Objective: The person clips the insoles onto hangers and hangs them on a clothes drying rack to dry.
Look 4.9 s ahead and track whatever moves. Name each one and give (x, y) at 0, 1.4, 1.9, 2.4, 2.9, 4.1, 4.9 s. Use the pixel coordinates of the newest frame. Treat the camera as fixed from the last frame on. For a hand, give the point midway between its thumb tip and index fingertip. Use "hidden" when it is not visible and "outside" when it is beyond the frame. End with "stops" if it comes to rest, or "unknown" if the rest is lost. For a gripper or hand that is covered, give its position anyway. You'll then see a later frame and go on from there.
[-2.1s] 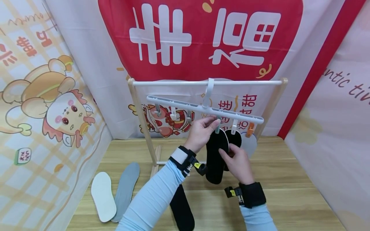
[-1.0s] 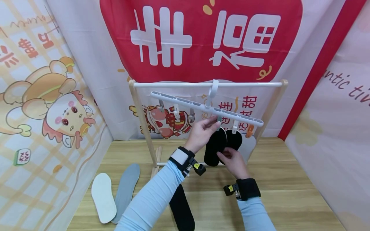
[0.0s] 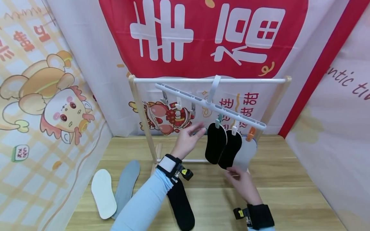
black insole: (182, 203) (182, 203) (182, 203) (182, 203) (179, 201) (178, 174) (181, 153)
left hand: (201, 126) (164, 192) (159, 194) (157, 186) (164, 177) (169, 155) (176, 131)
right hand: (224, 171) (218, 197) (204, 196) (200, 187) (202, 176) (192, 120) (186, 107)

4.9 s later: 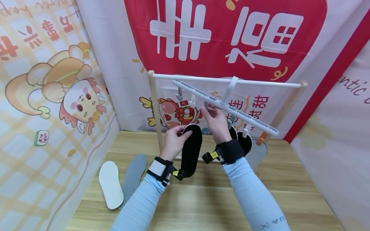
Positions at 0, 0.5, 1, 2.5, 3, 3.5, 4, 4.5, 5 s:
black insole: (191, 150) (194, 148) (196, 148) (201, 147) (203, 144) (203, 139) (205, 141) stops
pale blue clip hanger: (224, 107) (217, 105) (213, 106) (218, 108) stops
left hand: (188, 129) (190, 128) (193, 129) (197, 126) (198, 127) (197, 129) (192, 139) (176, 154) (143, 164)
right hand: (200, 105) (199, 108) (199, 111) (201, 113) (204, 115) (215, 123) (227, 145) (233, 157) (237, 170)

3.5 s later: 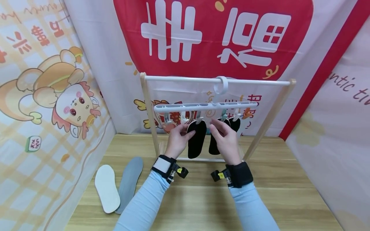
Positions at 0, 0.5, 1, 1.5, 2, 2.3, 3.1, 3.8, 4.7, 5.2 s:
blue-gray insole: (129, 184) (129, 184) (129, 184) (129, 184) (129, 184) (129, 184) (132, 183) (139, 176) (164, 173) (173, 171)
left hand: (191, 129) (187, 139) (171, 155) (139, 166) (120, 169) (122, 165) (126, 168) (130, 161) (153, 165) (163, 165)
right hand: (208, 123) (220, 144) (227, 156) (231, 169) (230, 179) (231, 181) (230, 185) (227, 185) (219, 174) (210, 153)

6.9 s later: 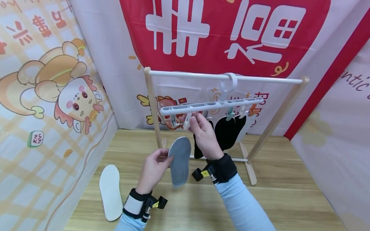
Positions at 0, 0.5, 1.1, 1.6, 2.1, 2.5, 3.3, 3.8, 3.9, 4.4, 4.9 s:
blue-gray insole: (180, 161) (185, 157) (185, 154) (186, 152) (187, 152) (187, 151) (188, 148) (189, 143) stops
left hand: (170, 154) (175, 149) (176, 146) (178, 145) (178, 143) (178, 143) (180, 143) (175, 145) (172, 146) (144, 161) (116, 174)
right hand: (186, 115) (186, 117) (186, 117) (187, 118) (187, 117) (193, 118) (218, 132) (233, 140) (235, 142) (243, 157) (247, 173)

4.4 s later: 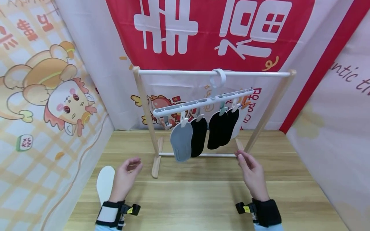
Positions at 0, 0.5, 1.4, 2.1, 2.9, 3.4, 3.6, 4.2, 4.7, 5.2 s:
white insole: (105, 185) (105, 185) (111, 190) (118, 186) (134, 173) (145, 172) (148, 171) (156, 168) (157, 165) (155, 163)
left hand: (138, 161) (111, 175) (102, 182) (109, 175) (126, 161) (141, 162) (145, 161) (153, 160) (155, 159) (155, 156)
right hand: (236, 152) (241, 168) (241, 179) (241, 180) (239, 176) (233, 169) (230, 167) (220, 159) (202, 148) (184, 135)

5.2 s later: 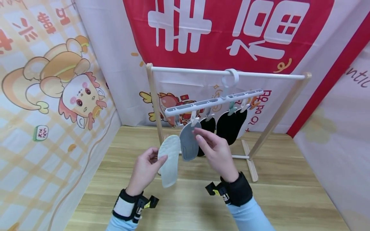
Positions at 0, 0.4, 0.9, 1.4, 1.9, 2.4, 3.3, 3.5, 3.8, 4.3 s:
white insole: (169, 161) (169, 159) (168, 159) (168, 157) (169, 157) (169, 158) (170, 158) (171, 158) (172, 156) (173, 153)
left hand: (163, 154) (163, 153) (162, 151) (162, 150) (162, 150) (163, 152) (165, 152) (166, 151) (167, 148) (168, 146)
right hand: (193, 134) (180, 124) (172, 118) (174, 116) (174, 119) (174, 119) (174, 120) (174, 120) (174, 120) (178, 118)

